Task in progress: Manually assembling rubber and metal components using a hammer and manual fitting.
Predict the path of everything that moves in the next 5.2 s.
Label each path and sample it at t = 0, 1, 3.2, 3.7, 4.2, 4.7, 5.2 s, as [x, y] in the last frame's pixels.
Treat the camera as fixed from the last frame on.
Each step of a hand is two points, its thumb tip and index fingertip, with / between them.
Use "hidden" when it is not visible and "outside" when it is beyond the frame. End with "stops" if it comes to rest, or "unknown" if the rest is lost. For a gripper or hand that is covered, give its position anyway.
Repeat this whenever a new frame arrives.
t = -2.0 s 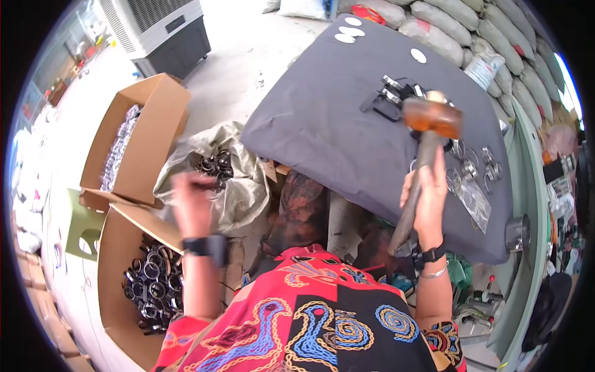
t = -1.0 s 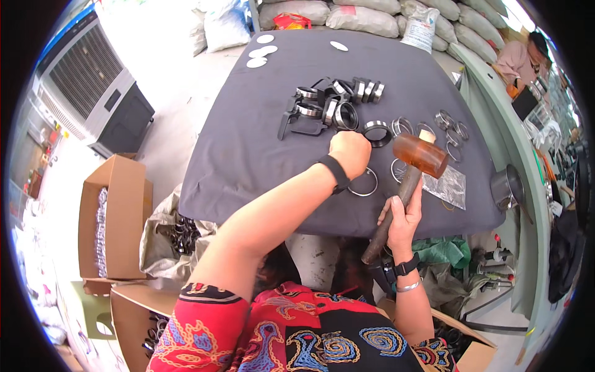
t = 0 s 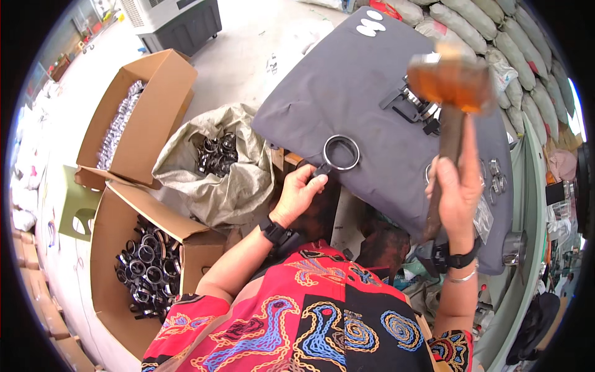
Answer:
amber-headed mallet: [451, 130] [400, 183] [466, 192] [461, 185] [374, 122] [382, 164] [389, 185]
black handle with steel ring: [409, 96] [409, 96] [414, 100] [363, 125] [338, 151] stops
left hand: [325, 178]/[322, 183] [332, 178]/[329, 185] [392, 97]/[377, 97] [339, 135]/[336, 146] [324, 171]/[324, 179] [325, 174]/[324, 182] [325, 173]/[327, 183]
right hand: [445, 165]/[465, 126] [380, 214]/[395, 178] [456, 201]/[470, 190] [452, 194]/[467, 179] [387, 147]/[396, 105] [384, 182]/[396, 149] [378, 208]/[388, 176]

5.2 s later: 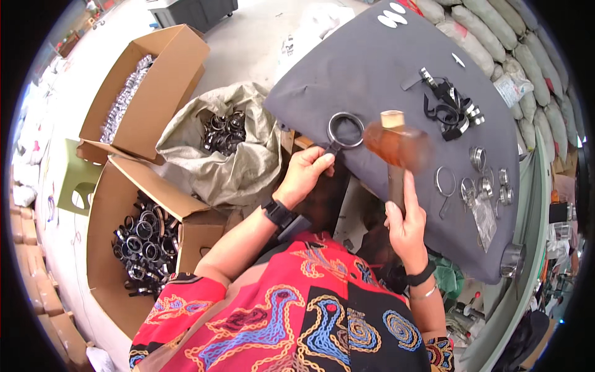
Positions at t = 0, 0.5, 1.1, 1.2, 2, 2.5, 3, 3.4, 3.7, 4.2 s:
amber-headed mallet: [396, 177] [347, 118] [483, 203] [481, 200] [476, 198] [442, 103] [426, 104] [450, 135] [403, 164] [349, 153]
black handle with steel ring: [425, 76] [425, 76] [425, 76] [425, 76] [399, 70] [343, 129] [340, 134] [340, 134] [339, 133] [331, 143]
left hand: [330, 158]/[331, 169] [333, 157]/[333, 165] [106, 189]/[112, 183] [122, 150]/[128, 142] [389, 72]/[383, 83] [325, 152]/[327, 162] [326, 160]/[328, 169] stops
right hand: [382, 200]/[395, 167] [360, 147]/[359, 107] [475, 203]/[483, 195] [471, 203]/[480, 195] [467, 204]/[478, 195] [435, 150]/[456, 108] [405, 149]/[420, 110] [437, 161]/[465, 133] [400, 189]/[419, 156] [365, 186]/[365, 144]

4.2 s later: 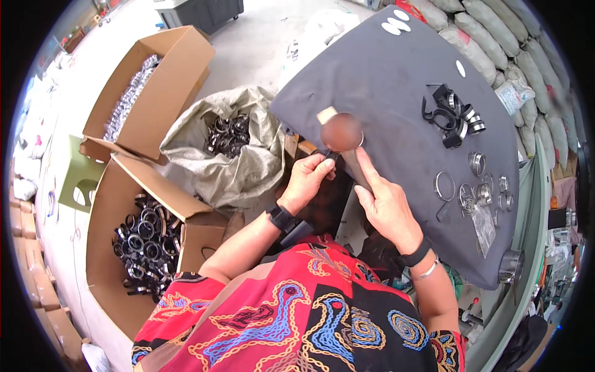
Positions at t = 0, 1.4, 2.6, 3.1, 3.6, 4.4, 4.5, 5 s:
amber-headed mallet: [352, 158] [479, 205] [375, 130] [425, 147] [344, 149] [401, 123] [407, 135] [483, 195]
black handle with steel ring: [443, 119] [443, 119] [338, 132] [337, 131] [336, 138] [336, 131] [337, 131] [111, 198]
left hand: [331, 162]/[333, 172] [416, 123]/[427, 115] [323, 154]/[324, 166] [323, 154]/[324, 164] [324, 153]/[326, 164] [324, 155]/[326, 164] [323, 154]/[327, 162] [104, 187]/[114, 179]
right hand: [368, 191]/[368, 150] [471, 211]/[473, 201] [380, 150]/[391, 113] [408, 177]/[428, 143] [357, 174]/[357, 132] [394, 148]/[408, 118] [389, 162]/[403, 129] [467, 201]/[480, 190]

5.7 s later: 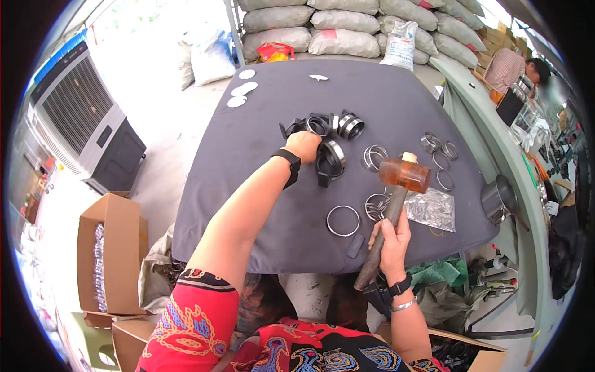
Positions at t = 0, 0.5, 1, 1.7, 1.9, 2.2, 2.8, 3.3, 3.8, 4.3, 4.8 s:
amber-headed mallet: [396, 202] [396, 195] [235, 229] [250, 247] [279, 214] [273, 254] [200, 243] [271, 198] [406, 202] [395, 203] [365, 204]
black handle with steel ring: [331, 153] [216, 219] [229, 247] [227, 248] [228, 247] [225, 248] [225, 249] [202, 247] hidden hidden hidden
black handle with steel ring: [324, 167] [324, 167] [324, 167] [324, 167] [324, 167] [324, 167] [324, 167] [324, 167] [324, 167] [333, 161] [217, 245]
left hand: [310, 149]/[316, 143] [204, 223]/[206, 230] [237, 267]/[240, 272] [236, 266]/[239, 273] [237, 266]/[241, 272] [235, 265]/[239, 273] [236, 268]/[241, 276] [214, 278]/[218, 279] [131, 297]/[128, 286] [325, 185]/[324, 184] [218, 262]/[226, 276]
right hand: [385, 220]/[396, 199] [385, 214]/[392, 192] [257, 256]/[242, 215] [257, 260]/[252, 223] [285, 250]/[288, 206] [285, 278]/[280, 240] [221, 256]/[195, 227] [279, 224]/[284, 186] [399, 215]/[406, 195] [387, 223]/[400, 198] [357, 227]/[367, 194]

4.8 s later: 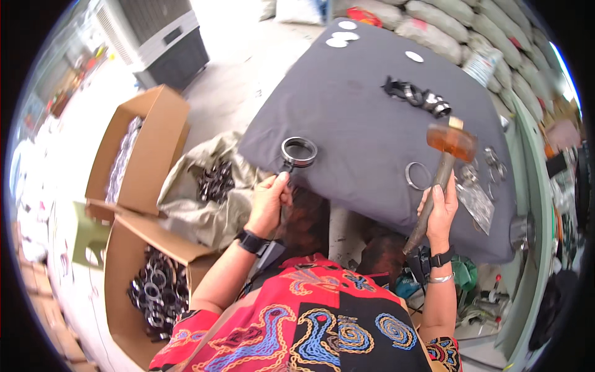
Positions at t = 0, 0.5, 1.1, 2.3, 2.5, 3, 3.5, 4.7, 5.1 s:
amber-headed mallet: [443, 170] [326, 139] [353, 183] [406, 146] [451, 165] [462, 183] [460, 184] [352, 154] [367, 171]
black handle with steel ring: [297, 154] [303, 158] [302, 158] [197, 191] [128, 219] hidden hidden hidden hidden
black handle with steel ring: [394, 87] [394, 87] [394, 87] [394, 87] [394, 87] [394, 87] [388, 94] [317, 165] [314, 162]
left hand: [288, 173]/[289, 189] [295, 182]/[299, 193] [295, 180]/[299, 190] [187, 190]/[192, 196] [131, 226]/[140, 223] [344, 80]/[347, 67] [389, 103]/[387, 96] [306, 189]/[310, 199] [303, 185]/[307, 195]
right hand: [433, 186]/[446, 164] [337, 157]/[344, 117] [356, 208]/[365, 172] [398, 170]/[413, 141] [435, 181]/[444, 165] [449, 193]/[451, 185] [448, 195]/[451, 187] [355, 173]/[360, 140] [369, 196]/[378, 162]

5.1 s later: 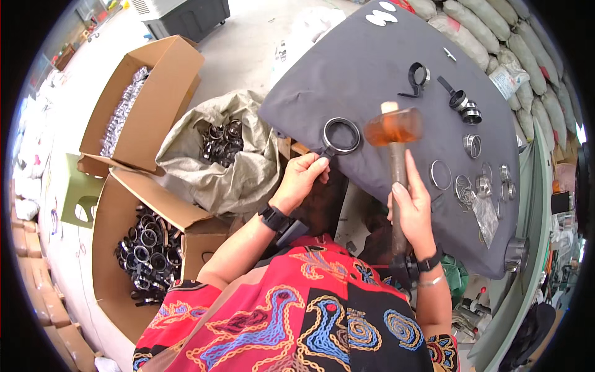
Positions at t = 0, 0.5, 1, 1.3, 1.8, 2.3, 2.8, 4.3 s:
amber-headed mallet: [398, 160] [382, 168] [361, 119] [386, 140] [488, 185] [473, 185] [476, 184] [368, 178]
black handle with steel ring: [339, 138] [337, 138] [340, 138] [339, 138] [113, 220] hidden hidden hidden
black handle with steel ring: [418, 77] [418, 77] [418, 77] [418, 77] [418, 77] [418, 77] [400, 88] [332, 133]
left hand: [325, 160]/[326, 171] [328, 160]/[329, 173] [327, 162]/[329, 174] [328, 161]/[330, 171] [112, 204]/[122, 191] [392, 92]/[390, 81] [393, 93]/[387, 102] [321, 155]/[322, 168]
right hand: [396, 187]/[410, 153] [370, 199]/[371, 161] [370, 140]/[372, 101] [386, 156]/[396, 126] [476, 185]/[482, 177] [460, 197]/[473, 182] [463, 195]/[475, 182] [369, 209]/[378, 170]

